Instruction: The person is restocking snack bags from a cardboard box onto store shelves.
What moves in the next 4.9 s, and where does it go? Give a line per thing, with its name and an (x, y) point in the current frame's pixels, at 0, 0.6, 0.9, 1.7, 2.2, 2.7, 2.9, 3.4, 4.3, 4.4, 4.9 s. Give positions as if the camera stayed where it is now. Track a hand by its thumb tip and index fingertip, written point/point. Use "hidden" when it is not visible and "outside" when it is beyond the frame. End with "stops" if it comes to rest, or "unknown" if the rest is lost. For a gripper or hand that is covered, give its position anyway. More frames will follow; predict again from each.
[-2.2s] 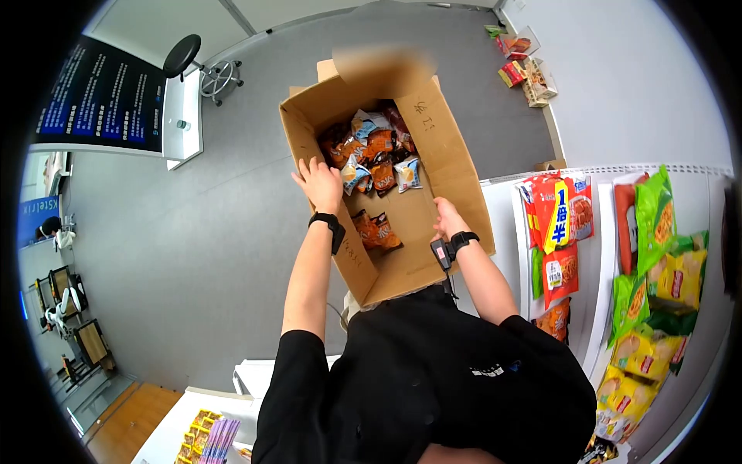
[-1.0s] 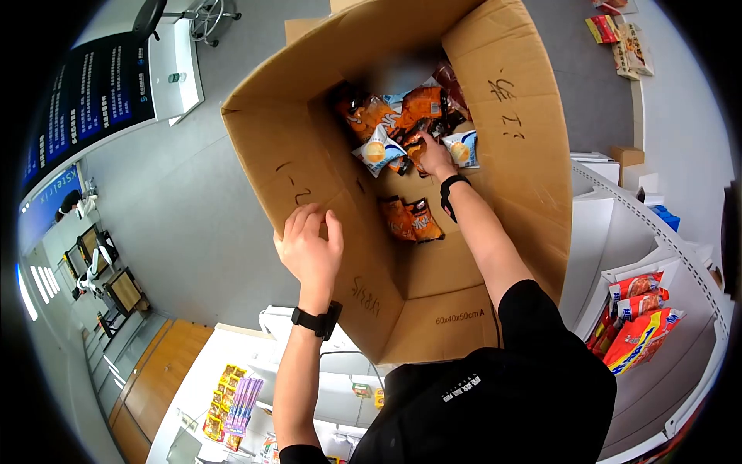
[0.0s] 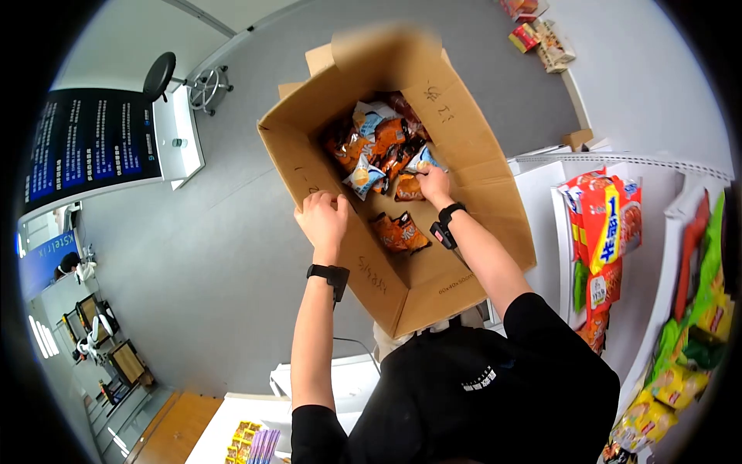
orange snack bag: (408, 188) (408, 215) (410, 255) (476, 346) (529, 371) (590, 372) (589, 365) (587, 355) (593, 346) stops
left hand: (339, 196)/(333, 201) (363, 243)/(350, 229) (381, 274)/(378, 249) (461, 319)/(456, 319) (526, 357)/(520, 352) (545, 365)/(541, 354) (549, 365)/(546, 354) (549, 362)/(547, 353) (547, 360)/(544, 353) (547, 359)/(543, 353) (530, 340)/(527, 339)
right hand: (418, 174)/(422, 172) (440, 201)/(442, 208) (459, 255)/(460, 267) (513, 371)/(502, 360) (531, 395)/(531, 383) (580, 386)/(584, 381) (585, 380)/(589, 377) (580, 371)/(583, 368) (573, 381)/(571, 372) (570, 383)/(567, 374) (558, 381)/(553, 380)

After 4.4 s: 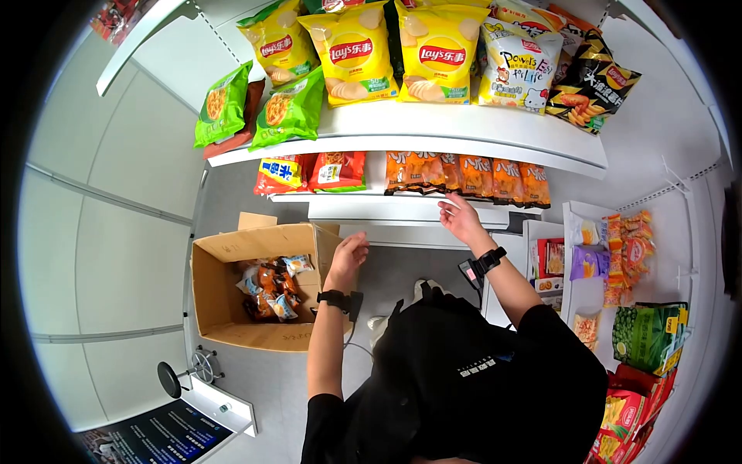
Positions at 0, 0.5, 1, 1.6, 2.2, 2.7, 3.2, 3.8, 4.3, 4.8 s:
orange snack bag: (338, 298) (338, 298) (338, 298) (338, 298) (338, 298) (338, 298) (338, 298) (337, 298) (329, 301) (310, 298)
left hand: (359, 235)/(365, 236) (324, 252)/(331, 252) (276, 294)/(281, 294) (250, 335)/(256, 333) stops
right hand: (453, 194)/(446, 196) (436, 212)/(432, 219) (380, 233)/(376, 240) (314, 254)/(313, 260) (268, 254)/(270, 262) (290, 268)/(295, 274) (311, 284)/(314, 285) (328, 298)/(331, 296) (321, 300)/(325, 297) (304, 291)/(307, 287)

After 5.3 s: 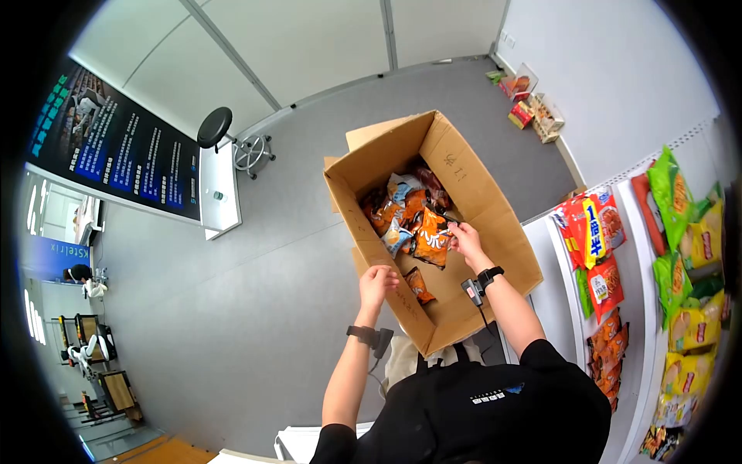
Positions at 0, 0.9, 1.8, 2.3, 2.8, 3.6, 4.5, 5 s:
orange snack bag: (432, 238) (472, 288) (580, 356) (601, 389) (607, 381) (613, 375) stops
left hand: (384, 268)/(391, 269) (453, 316)/(453, 301) (563, 380)/(562, 374) (577, 408)/(578, 397) (572, 395)/(572, 384) (569, 388)/(568, 377) (434, 291)/(433, 297) (392, 257)/(392, 260)
right hand: (450, 225)/(451, 230) (511, 284)/(502, 288) (562, 398)/(558, 389) (585, 418)/(585, 413) (602, 402)/(602, 397) (590, 421)/(579, 410) (576, 355)/(564, 356) (554, 322)/(541, 324)

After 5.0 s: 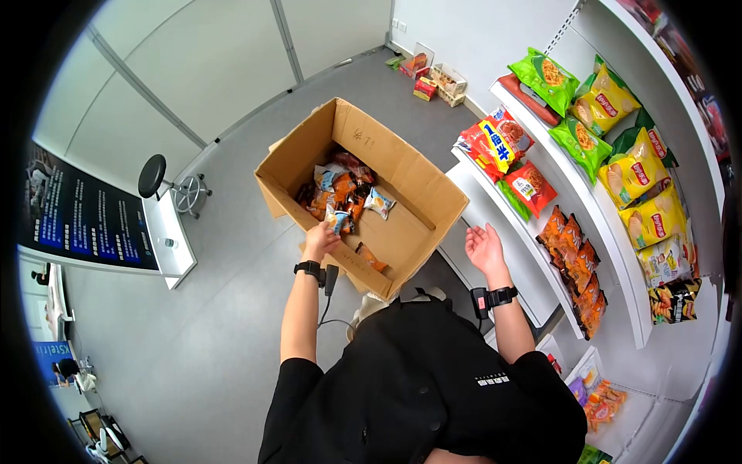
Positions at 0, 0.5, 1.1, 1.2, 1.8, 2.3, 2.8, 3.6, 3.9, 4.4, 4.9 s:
orange snack bag: (371, 259) (371, 259) (371, 259) (371, 259) (371, 259) (365, 257) (361, 251) (349, 201) (348, 182) (378, 187) (409, 205)
left hand: (327, 220)/(329, 226) (316, 222)/(323, 224) (313, 218)/(321, 222) (313, 215)/(321, 221) (314, 217)/(322, 223) (313, 224)/(322, 230) (313, 223)/(322, 229) (314, 218)/(322, 224) (315, 221)/(323, 226) (335, 205)/(361, 208) (386, 214)/(391, 205)
right hand: (488, 224)/(477, 229) (458, 192)/(447, 200) (381, 172)/(379, 181) (373, 178)/(372, 186) (362, 224)/(363, 228) (360, 243)/(361, 245) (357, 241)/(360, 244) (368, 182)/(368, 185) (380, 165)/(379, 167) (423, 172)/(421, 174) (459, 211)/(453, 207)

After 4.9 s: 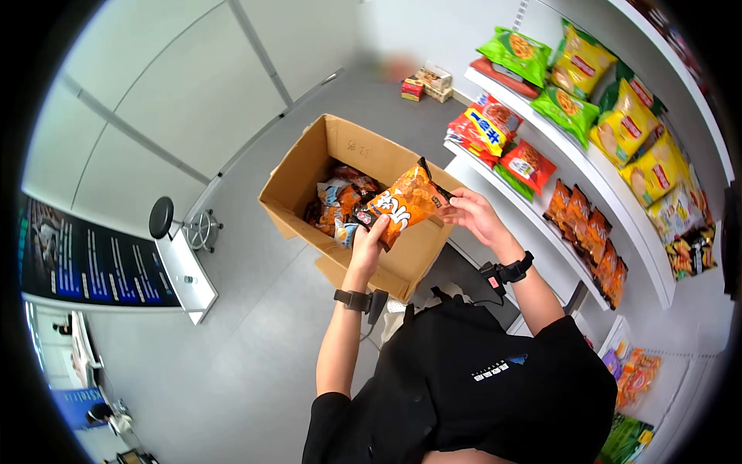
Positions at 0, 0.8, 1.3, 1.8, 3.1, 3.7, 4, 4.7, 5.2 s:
orange snack bag: (405, 204) (547, 275) (607, 267) (608, 264) (608, 257) (608, 257) (608, 257) (608, 257) hidden
left hand: (384, 217)/(388, 207) (533, 260)/(531, 261) (556, 270)/(550, 265) (551, 268)/(547, 265) (531, 267)/(529, 267) (461, 238)/(464, 242) (408, 233)/(412, 237) (323, 239)/(333, 239) (317, 240)/(331, 240)
right hand: (455, 201)/(448, 198) (573, 290)/(568, 286) (607, 295)/(607, 291) (608, 279)/(606, 278) (593, 287)/(587, 286) (562, 252)/(556, 252) (546, 232)/(540, 232) (463, 183)/(458, 187) (393, 161)/(390, 167)

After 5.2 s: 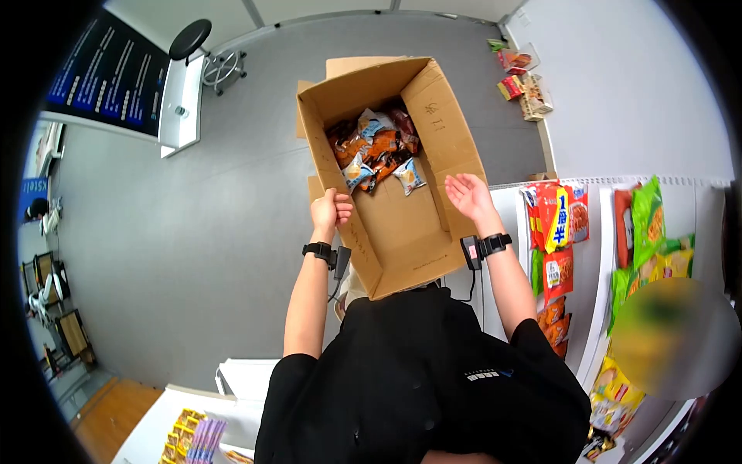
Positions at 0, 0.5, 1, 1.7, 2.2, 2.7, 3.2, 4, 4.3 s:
white and blue snack bag: (409, 176) (409, 176) (406, 173) (401, 184) (395, 186) (408, 180) (440, 236) (466, 314) (491, 341)
left hand: (333, 190)/(347, 198) (332, 186)/(345, 199) (330, 186)/(345, 201) (332, 188)/(346, 202) (335, 188)/(347, 204) (345, 198)/(352, 207) (417, 255)/(416, 253) (443, 309)/(441, 310) (482, 326)/(478, 327)
right hand: (465, 174)/(458, 176) (420, 163)/(416, 168) (407, 172)/(413, 173) (395, 182)/(410, 179) (392, 182)/(391, 183) (410, 173)/(404, 174) (458, 231)/(444, 219) (501, 307)/(489, 299) (510, 346)/(508, 345)

